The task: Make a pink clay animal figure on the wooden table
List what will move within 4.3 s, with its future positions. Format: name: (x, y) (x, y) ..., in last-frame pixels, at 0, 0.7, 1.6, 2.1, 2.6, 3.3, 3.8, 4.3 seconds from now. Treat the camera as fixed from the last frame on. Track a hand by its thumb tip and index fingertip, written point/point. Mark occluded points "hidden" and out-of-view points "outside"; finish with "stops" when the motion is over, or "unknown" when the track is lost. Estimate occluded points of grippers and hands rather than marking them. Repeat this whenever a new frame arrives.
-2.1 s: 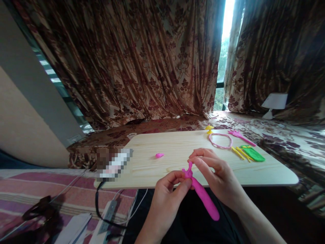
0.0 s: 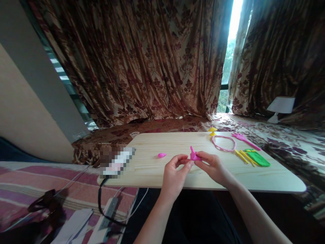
long pink clay figure with antennae: (194, 157) (193, 164) (194, 162) (195, 163) (197, 163) (198, 162) stops
right hand: (194, 162)/(190, 159) (192, 163)/(188, 159) (196, 164)/(190, 162) (198, 165)/(192, 157) (201, 163)/(195, 163) (208, 164)/(204, 159) (210, 163)/(206, 158) (216, 158)/(211, 154)

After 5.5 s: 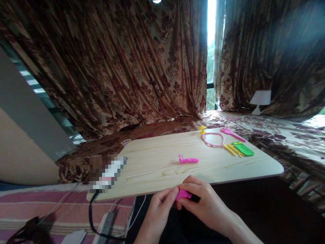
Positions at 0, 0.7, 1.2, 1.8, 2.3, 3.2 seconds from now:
small pink clay lump: (182, 195) (177, 188) (178, 185) (177, 190) (171, 190) (178, 194)
left hand: (179, 190)/(182, 205) (180, 190)/(182, 181) (178, 189)/(184, 182) (177, 189)/(185, 193) (176, 190)/(180, 187) (178, 193)/(181, 186)
right hand: (181, 200)/(178, 204) (183, 186)/(176, 185) (181, 192)/(178, 194) (183, 191)/(176, 185) (179, 198)/(170, 197) (181, 207)/(172, 193)

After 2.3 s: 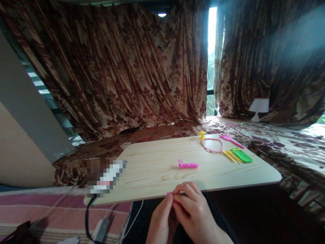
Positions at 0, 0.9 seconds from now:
small pink clay lump: (170, 195) (177, 199)
right hand: (178, 202)/(170, 202) (180, 212)/(172, 197)

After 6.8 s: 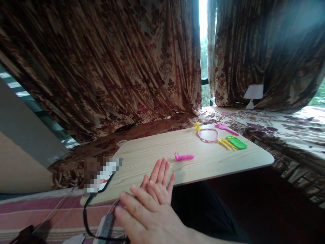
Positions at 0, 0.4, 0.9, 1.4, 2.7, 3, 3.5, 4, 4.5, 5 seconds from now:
small pink clay lump: hidden hidden (175, 202) hidden (158, 159) (157, 160) (157, 160) (158, 160) (158, 160) (165, 170)
left hand: (147, 175)/(158, 160) (140, 176)/(152, 160) (173, 188)/(180, 184) (173, 173)/(177, 169) (177, 163)/(177, 162) (177, 161)/(177, 162) (177, 161)/(177, 162) (177, 161)/(177, 162) (177, 161)/(177, 162) (169, 163)/(170, 157)
right hand: outside/(117, 213) (139, 233)/(126, 214) (177, 165)/(171, 154) (190, 164)/(180, 161) (191, 167)/(180, 161) (190, 162)/(180, 159) (193, 161)/(181, 157) (191, 159)/(181, 154) (194, 156)/(189, 152) (193, 156)/(189, 154)

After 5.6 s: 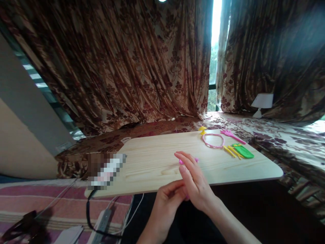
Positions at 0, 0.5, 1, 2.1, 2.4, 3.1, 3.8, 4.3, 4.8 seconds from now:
long pink clay figure with antennae: (189, 161) (189, 161) (189, 161) (189, 155) (188, 157) (189, 157) (178, 165) (178, 165) (183, 165)
small pink clay lump: (186, 197) hidden hidden hidden (163, 176) (161, 174) (155, 177) stops
left hand: (186, 187)/(191, 181) (157, 175)/(168, 158) (167, 183)/(184, 174) (165, 168)/(164, 161) (164, 166)/(163, 169) (165, 174)/(164, 165) (175, 164)/(177, 162) (173, 164)/(177, 165) (174, 175)/(164, 160)
right hand: (183, 169)/(178, 156) (158, 203)/(155, 169) unknown

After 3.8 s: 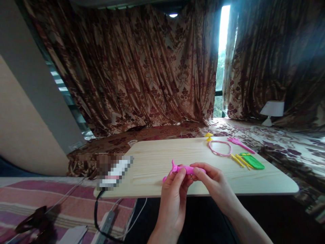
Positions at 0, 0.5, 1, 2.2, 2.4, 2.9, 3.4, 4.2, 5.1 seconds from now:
long pink clay figure with antennae: (188, 170) (187, 171) (193, 171) (190, 173) (190, 174) (191, 176) (192, 176) (191, 178) (191, 174)
left hand: (185, 169)/(186, 168) (183, 169)/(186, 170) (184, 180)/(174, 164) (183, 176)/(187, 174) (183, 177)/(187, 174) (185, 178)/(189, 176) (185, 178)/(189, 175) (185, 180)/(191, 175) (184, 179)/(189, 177)
right hand: (194, 169)/(190, 166) (197, 168)/(190, 168) (198, 176)/(193, 165) (202, 178)/(197, 170) (202, 179)/(198, 170) (200, 181)/(195, 170) (199, 180)/(194, 169) (198, 180)/(191, 174) (203, 176)/(199, 170)

